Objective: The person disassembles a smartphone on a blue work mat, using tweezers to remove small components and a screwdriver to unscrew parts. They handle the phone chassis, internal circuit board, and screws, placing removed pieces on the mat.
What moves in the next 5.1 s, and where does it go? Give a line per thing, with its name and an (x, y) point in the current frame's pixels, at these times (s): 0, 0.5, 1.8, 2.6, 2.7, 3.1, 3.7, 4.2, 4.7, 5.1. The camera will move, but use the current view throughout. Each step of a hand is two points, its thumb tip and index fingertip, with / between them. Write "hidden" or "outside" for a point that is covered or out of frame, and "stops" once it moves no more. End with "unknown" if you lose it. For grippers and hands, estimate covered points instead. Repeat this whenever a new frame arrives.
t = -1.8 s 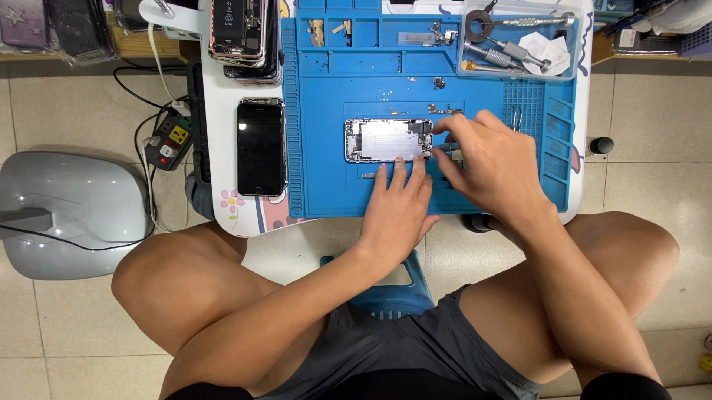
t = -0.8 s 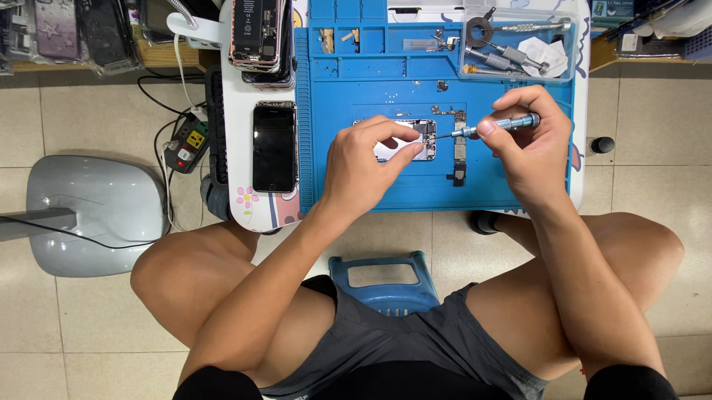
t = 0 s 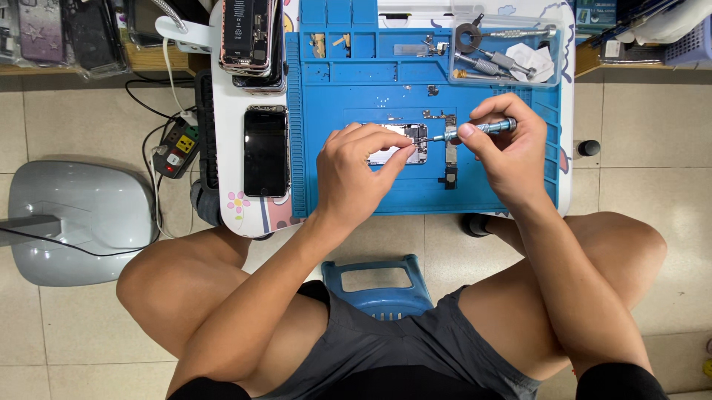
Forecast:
blue metal precision screwdriver: (478, 130) (501, 126) (492, 130) (453, 151) (448, 152) (444, 151) (444, 152) (433, 153) stops
left hand: (406, 146)/(410, 144) (338, 181)/(340, 193) (320, 199)/(337, 201) (364, 153)/(368, 155) (382, 157)/(389, 156) (396, 167)/(411, 152) stops
right hand: (465, 124)/(476, 118) (490, 119)/(503, 111) (476, 122)/(490, 113) (441, 151)/(440, 133) (437, 153)/(434, 135) (433, 150)/(433, 134) (432, 149)/(435, 140) (430, 153)/(425, 143) (435, 149)/(430, 136) (430, 152)/(423, 141)

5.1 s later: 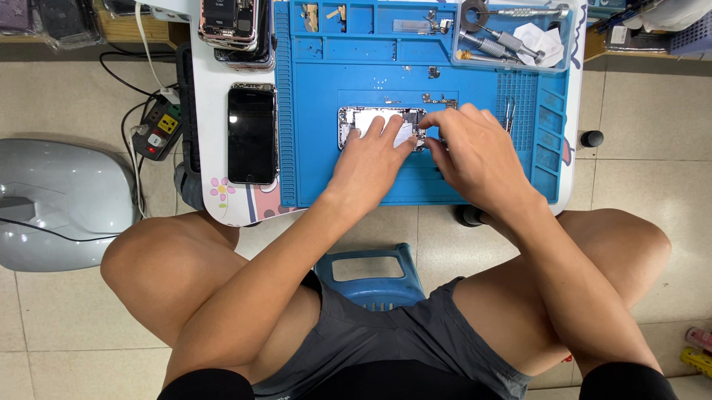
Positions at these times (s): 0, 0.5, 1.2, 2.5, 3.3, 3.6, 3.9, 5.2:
right hand: (431, 138)/(425, 126) (436, 138)/(432, 122) (431, 140)/(426, 125) (435, 148)/(432, 138) (435, 155)/(423, 137) (431, 140)/(431, 133) (435, 151)/(428, 143) (439, 152)/(434, 133)

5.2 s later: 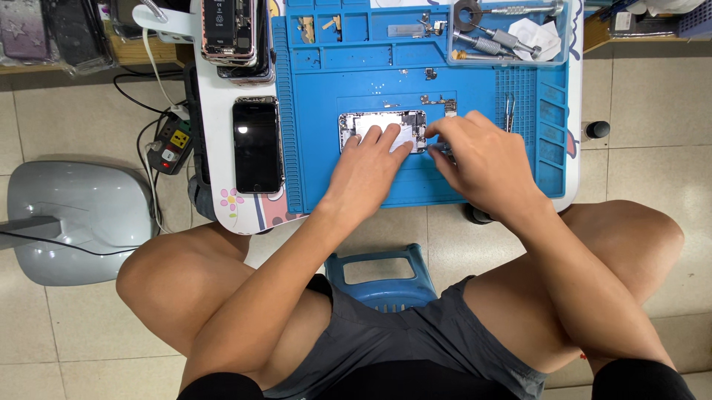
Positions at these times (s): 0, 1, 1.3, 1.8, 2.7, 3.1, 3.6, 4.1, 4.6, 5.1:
blue metal precision screwdriver: (441, 147) (449, 143) (447, 143) (443, 146) (448, 143) (475, 126) (480, 120) (483, 118) stops
left hand: (387, 164)/(408, 149) (395, 164)/(401, 149) (394, 165)/(400, 149) (395, 164)/(400, 149) (395, 163)/(401, 149) (406, 140)/(407, 130) (411, 132)/(413, 129) (398, 134)/(402, 133) (330, 169)/(340, 181) (338, 173)/(349, 189)
right hand: (437, 153)/(431, 135) (438, 150)/(440, 138) (435, 149)/(439, 137) (431, 141)/(430, 130) (438, 149)/(438, 134) (454, 123)/(472, 114) (462, 116)/(481, 109) (463, 114)/(483, 106) stops

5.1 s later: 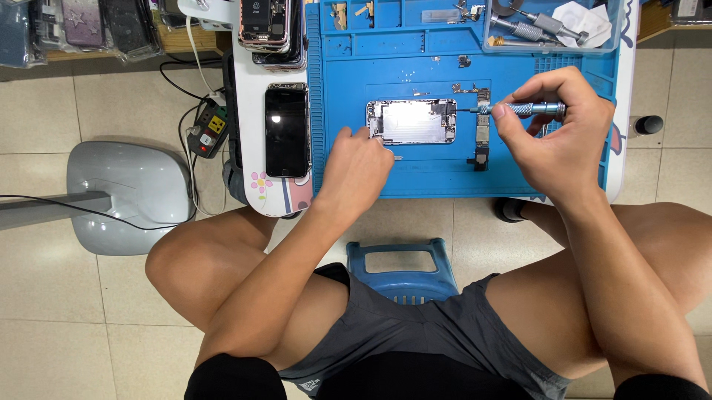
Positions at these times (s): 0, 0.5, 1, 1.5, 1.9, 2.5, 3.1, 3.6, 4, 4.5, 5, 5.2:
blue metal precision screwdriver: (521, 109) (521, 110) (517, 111) (528, 99) (536, 80) (525, 83) (480, 104) (481, 104) (474, 104) stops
left hand: (363, 162)/(373, 178) (368, 161)/(376, 175) (361, 165)/(373, 176) (385, 127)/(385, 131) (429, 135)/(435, 110) (430, 131)/(432, 104) (432, 127)/(441, 118) (422, 131)/(434, 127) (422, 132)/(437, 124) (427, 130)/(438, 122) stops
right hand: (499, 101)/(516, 99) (499, 103)/(515, 101) (495, 104)/(514, 101) (507, 89)/(530, 83) (517, 71)/(531, 74) (517, 69)/(521, 83) (469, 94)/(476, 101) (466, 103)/(478, 94) (467, 93)/(469, 84) (465, 100)/(467, 91) (465, 94)/(467, 90) (465, 100)/(458, 80)

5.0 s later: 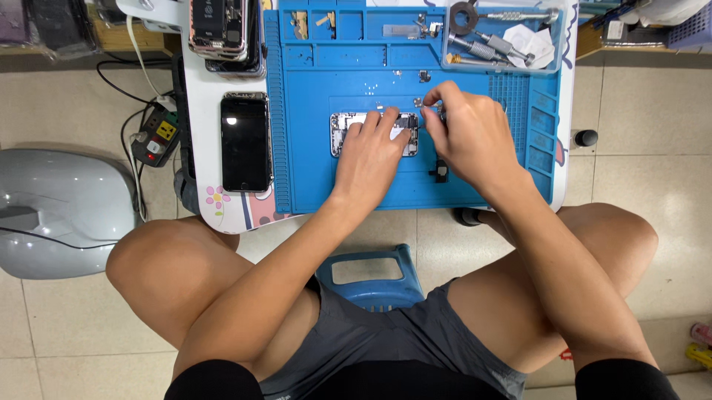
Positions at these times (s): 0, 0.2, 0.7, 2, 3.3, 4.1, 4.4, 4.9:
blue metal precision screwdriver: (437, 114) (438, 118) (434, 120) (435, 126) (458, 109) (511, 23) (512, 29) (511, 41)
gray precision screwdriver: (503, 47) (503, 47) (503, 47) (503, 47) (503, 47) (503, 47) (503, 47) (546, 26)
left hand: (394, 142)/(404, 134) (396, 142)/(406, 135) (397, 142)/(406, 135) (396, 145)/(406, 138) (385, 158)/(405, 137) stops
right hand: (429, 109)/(431, 105) (430, 115)/(422, 95) (430, 124)/(428, 108) (433, 122)/(430, 113) (450, 118)/(455, 98) (513, 29)/(510, 18) (524, 27)/(521, 16) (546, 24)/(546, 22)

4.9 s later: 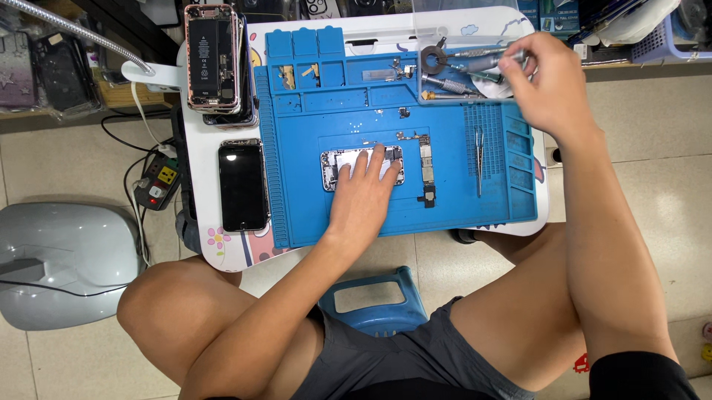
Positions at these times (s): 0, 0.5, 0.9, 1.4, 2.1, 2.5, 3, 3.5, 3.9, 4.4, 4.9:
gray precision screwdriver: (506, 63) (423, 147) (419, 147) (417, 149) (414, 150) (414, 151) (415, 151) (412, 151) (407, 153) stops
right hand: (507, 62)/(506, 59) (425, 142)/(428, 139) (417, 143)/(424, 139) (413, 145)/(420, 141) (413, 147)/(418, 143) (414, 146)/(418, 143) (416, 146)/(421, 143) (416, 144)/(418, 141) (411, 146)/(405, 133) (408, 145)/(413, 138) (408, 149)/(412, 139)

